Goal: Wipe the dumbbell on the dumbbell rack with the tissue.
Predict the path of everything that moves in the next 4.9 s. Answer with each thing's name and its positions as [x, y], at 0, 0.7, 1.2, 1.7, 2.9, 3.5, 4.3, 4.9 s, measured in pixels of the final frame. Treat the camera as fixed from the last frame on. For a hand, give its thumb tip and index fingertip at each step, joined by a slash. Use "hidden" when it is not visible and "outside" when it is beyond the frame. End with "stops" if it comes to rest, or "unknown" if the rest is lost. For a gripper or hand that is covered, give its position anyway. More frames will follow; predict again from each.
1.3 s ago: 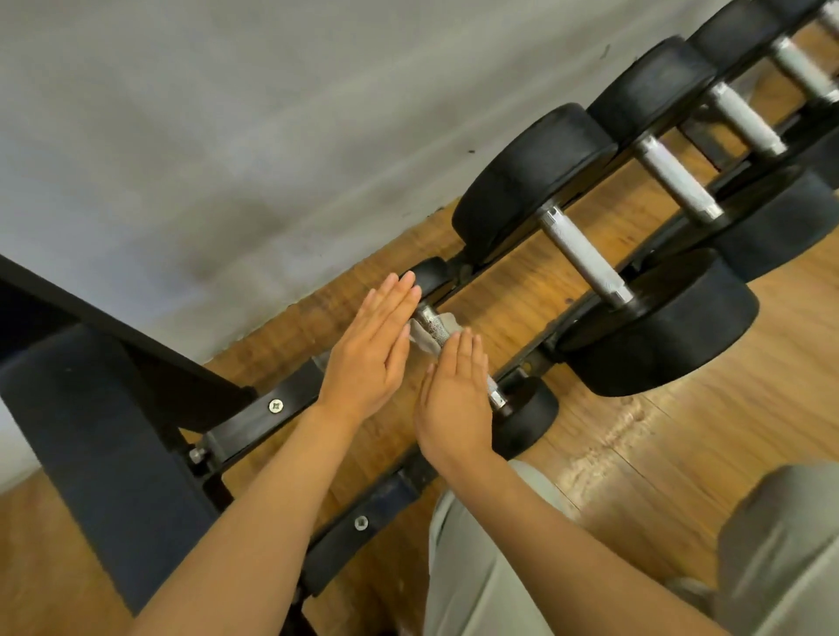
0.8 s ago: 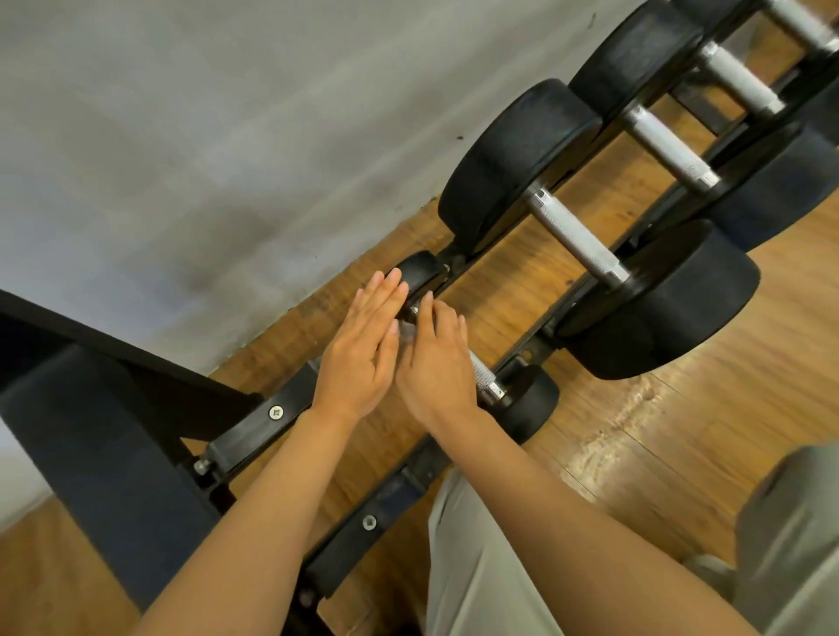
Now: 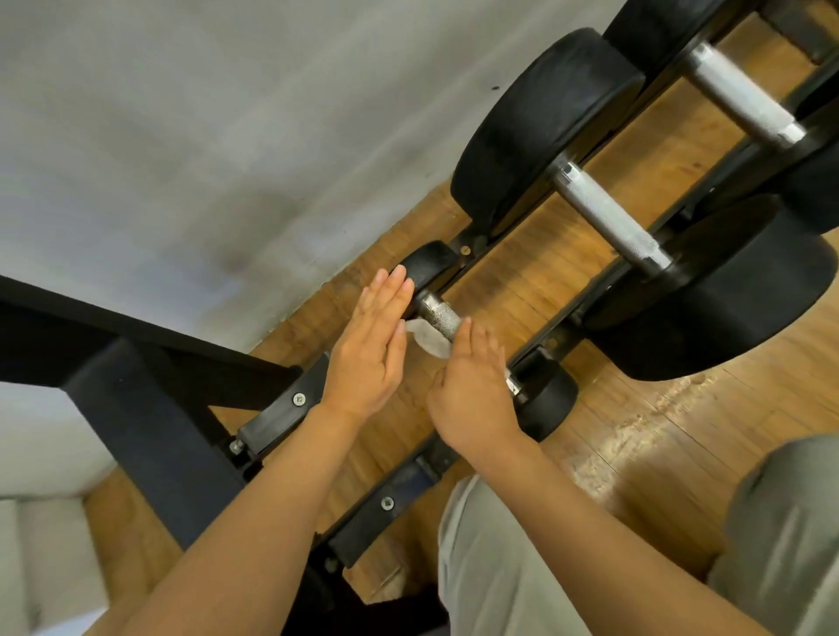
white tissue: [429, 338] [453, 362] hidden hidden [467, 345] [506, 399] [519, 389] [506, 405]
left hand: [398, 319]/[398, 276] [397, 329]/[405, 280] [397, 327]/[407, 280] [395, 328]/[410, 283] [414, 331]/[407, 288] [426, 328]/[405, 285] [429, 334]/[406, 281] [439, 307]/[421, 255]
right hand: [445, 367]/[468, 306] [450, 388]/[502, 349] [446, 351]/[471, 305] [450, 372]/[463, 300] [502, 359]/[489, 317] [538, 459]/[521, 415] [497, 462]/[534, 403] [521, 436]/[516, 413]

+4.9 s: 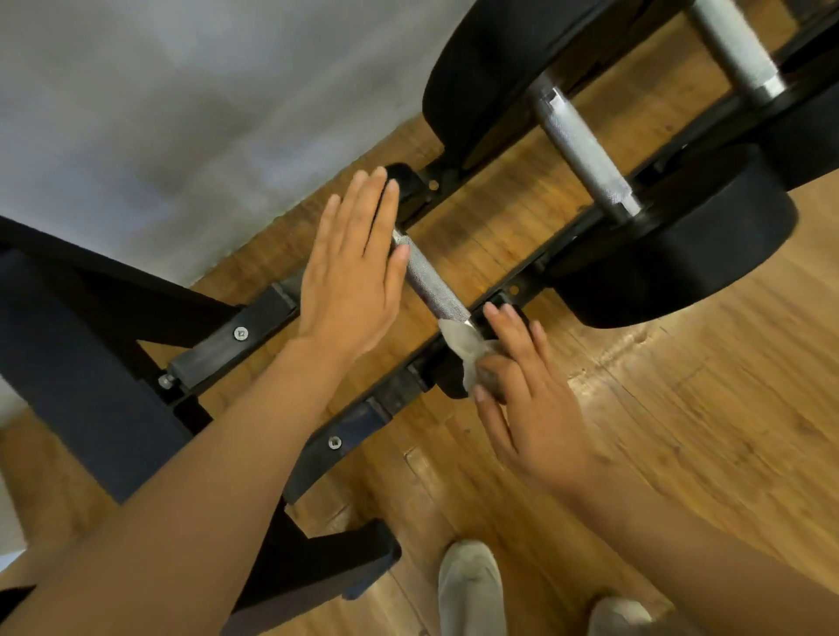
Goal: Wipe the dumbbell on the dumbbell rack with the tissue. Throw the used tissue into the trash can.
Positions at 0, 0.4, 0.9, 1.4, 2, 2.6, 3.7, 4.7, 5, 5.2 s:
white tissue: [464, 346] [475, 370] [489, 351] [504, 330] [423, 358] hidden hidden hidden hidden hidden
left hand: [401, 237]/[385, 176] [408, 238]/[391, 177] [409, 234]/[387, 175] [400, 235]/[389, 178] [406, 238]/[392, 179] [406, 235]/[389, 177] [415, 253]/[395, 184] unknown
right hand: [477, 376]/[473, 355] [484, 374]/[471, 326] [465, 395]/[442, 352] [512, 352]/[502, 299] [470, 406]/[432, 374] [462, 389]/[428, 347] [477, 359]/[467, 322] unknown

